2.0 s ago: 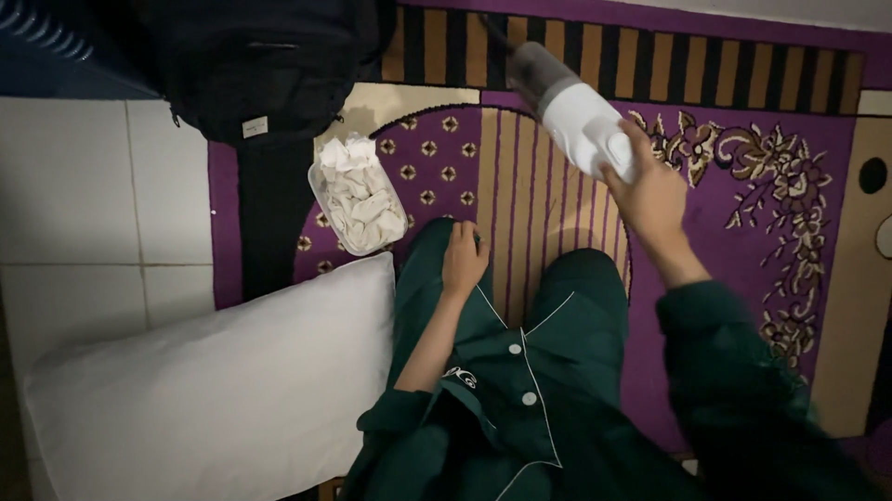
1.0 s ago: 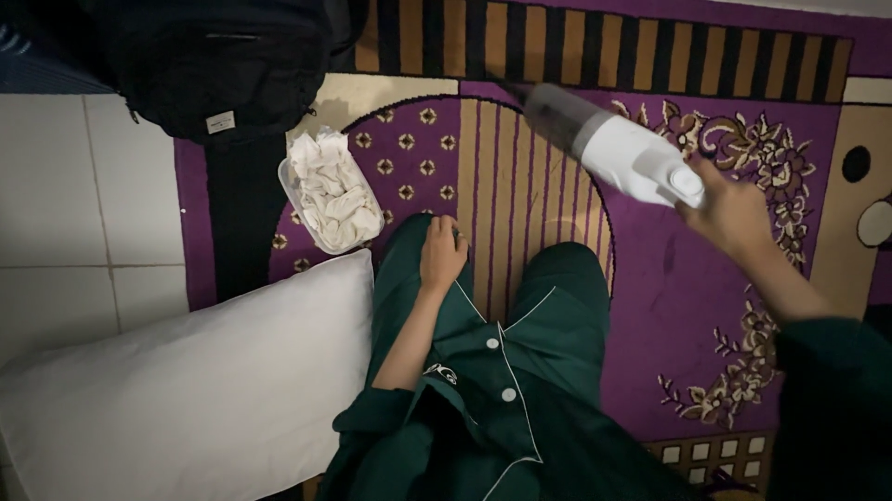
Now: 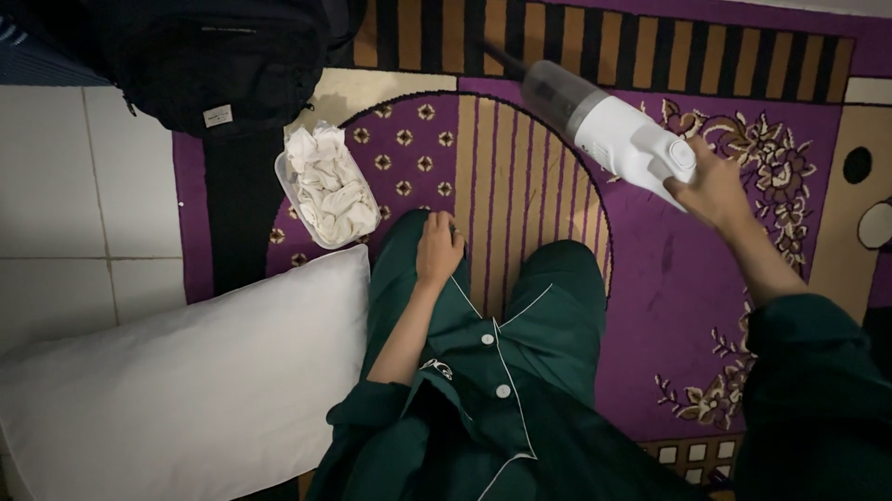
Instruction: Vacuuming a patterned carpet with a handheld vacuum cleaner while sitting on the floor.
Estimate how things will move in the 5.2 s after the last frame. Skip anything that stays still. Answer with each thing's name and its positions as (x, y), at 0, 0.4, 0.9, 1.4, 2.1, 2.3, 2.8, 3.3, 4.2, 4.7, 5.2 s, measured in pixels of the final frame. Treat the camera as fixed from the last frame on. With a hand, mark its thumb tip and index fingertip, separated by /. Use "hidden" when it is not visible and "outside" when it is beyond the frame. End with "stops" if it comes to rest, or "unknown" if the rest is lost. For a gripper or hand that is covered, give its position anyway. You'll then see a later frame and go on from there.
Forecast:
white handheld vacuum cleaner: (602, 127) (597, 132) (593, 137) (627, 200) (595, 160) (599, 167) (600, 207) (590, 238) (580, 191) (569, 200) (569, 207)
right hand: (671, 182)/(683, 151) (664, 187)/(674, 159) (668, 196)/(671, 164) (693, 253)/(712, 228) (634, 232)/(639, 224) (637, 237)/(640, 228) (644, 281)/(647, 269) (629, 312)/(633, 288) (608, 250)/(628, 215) (591, 258)/(612, 224) (592, 263)/(615, 230)

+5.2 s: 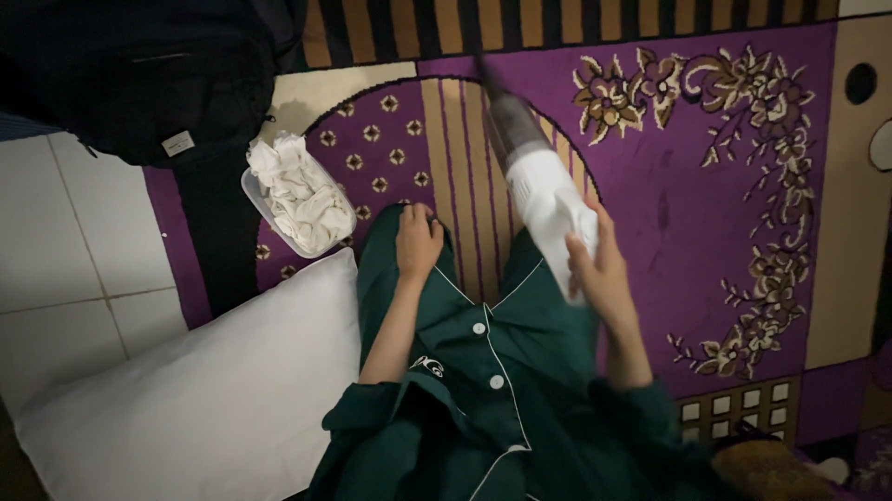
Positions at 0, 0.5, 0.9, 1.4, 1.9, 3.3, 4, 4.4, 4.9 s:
white handheld vacuum cleaner: (539, 180) (528, 122) (551, 177) (576, 180) (577, 157) (579, 210) (582, 235) (556, 162) (542, 194)
right hand: (571, 234)/(591, 197) (555, 178)/(578, 142) (583, 238)/(605, 211) (621, 226)/(639, 198) (613, 212)/(637, 184) (634, 258)/(647, 231) (636, 286)/(651, 254) (601, 219)/(614, 187) (595, 244)/(605, 211)

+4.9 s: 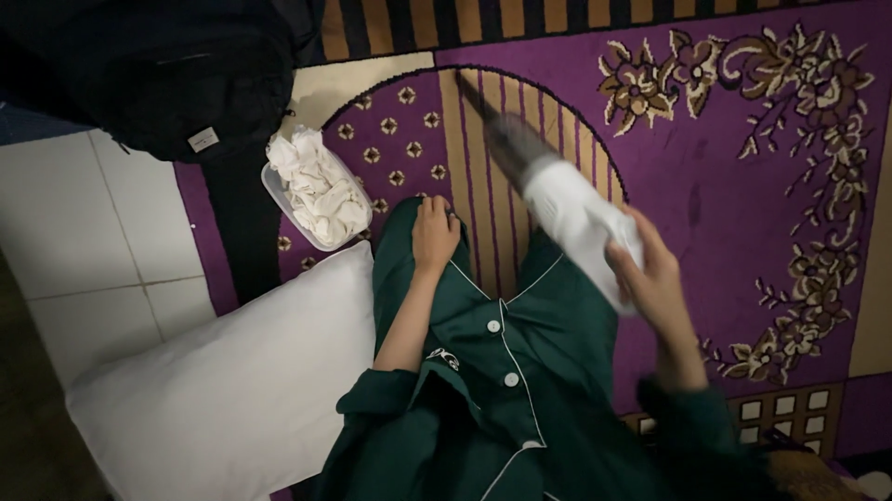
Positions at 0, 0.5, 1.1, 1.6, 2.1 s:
white handheld vacuum cleaner: (559, 192) (540, 208) (522, 188) (520, 193) (528, 204)
left hand: (451, 215)/(445, 210) (424, 206)/(419, 204) (359, 230)/(346, 243) (359, 224)/(355, 227) (277, 295)/(272, 321)
right hand: (613, 246)/(625, 211) (590, 259)/(601, 218) (579, 233)/(582, 192) (581, 234)/(582, 194) (602, 237)/(597, 201)

